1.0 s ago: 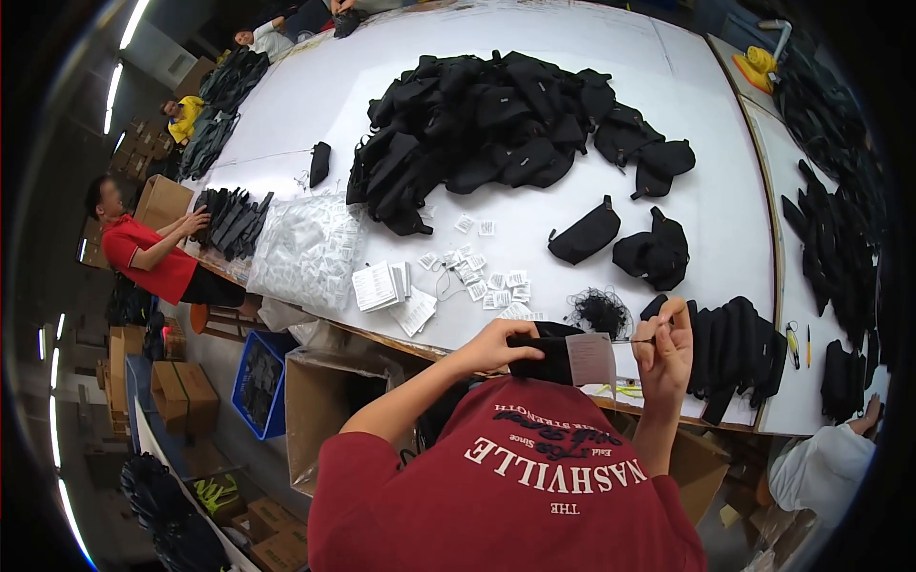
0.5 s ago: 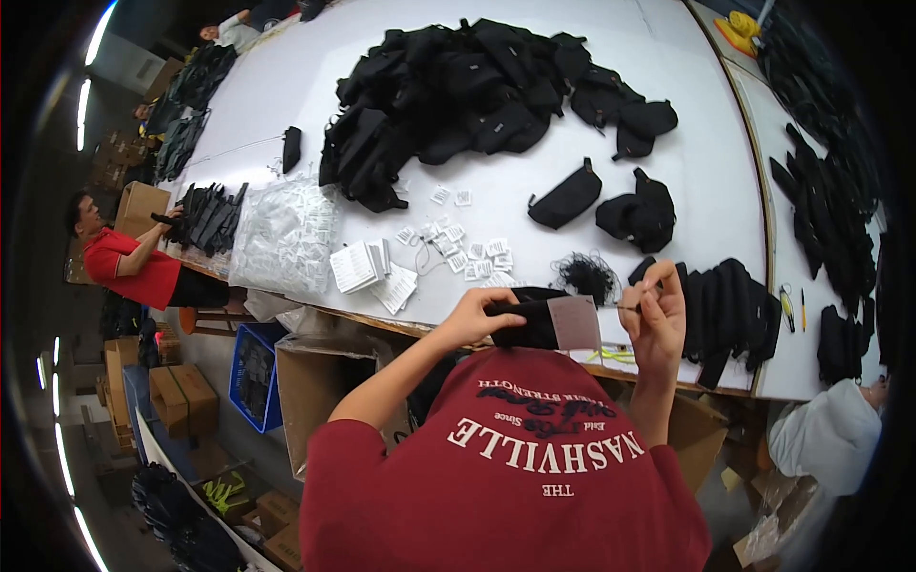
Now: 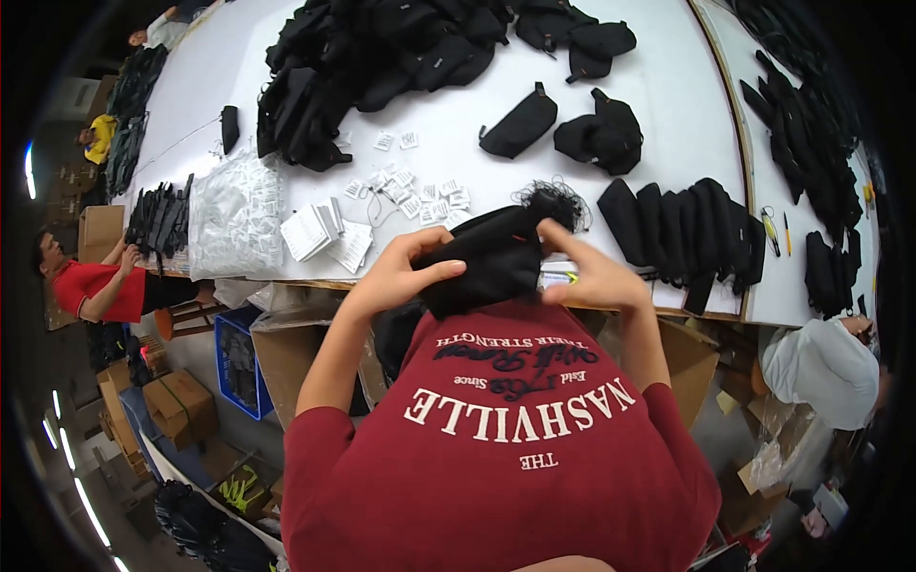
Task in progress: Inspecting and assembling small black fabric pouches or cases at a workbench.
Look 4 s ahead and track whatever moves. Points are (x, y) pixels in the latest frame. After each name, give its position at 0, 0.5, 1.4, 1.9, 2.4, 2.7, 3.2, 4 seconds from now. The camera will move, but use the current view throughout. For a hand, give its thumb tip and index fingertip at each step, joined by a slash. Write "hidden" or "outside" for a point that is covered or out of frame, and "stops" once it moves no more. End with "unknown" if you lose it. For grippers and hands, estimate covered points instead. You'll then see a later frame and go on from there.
black fabric pouch: (484, 262) (432, 268) (413, 289) (470, 291) (460, 285) (470, 277) (472, 263) (454, 251)
gray hang tag with string: (557, 272) (507, 252) (526, 287) (573, 187) (562, 178) (534, 183) (535, 172) hidden
left hand: (463, 270)/(453, 265) (415, 286)/(409, 281) (396, 294)/(391, 291) (455, 305)/(442, 296) (450, 303)/(437, 293) (458, 293)/(448, 279) (458, 279)/(453, 264) (441, 261)/(441, 251)
right hand: (542, 280)/(532, 227) (542, 284)/(535, 254) (523, 306)/(523, 268) (578, 176)/(561, 191) (575, 166)/(567, 189) (549, 169)/(536, 184) (550, 162)/(542, 183) (460, 274)/(479, 261)

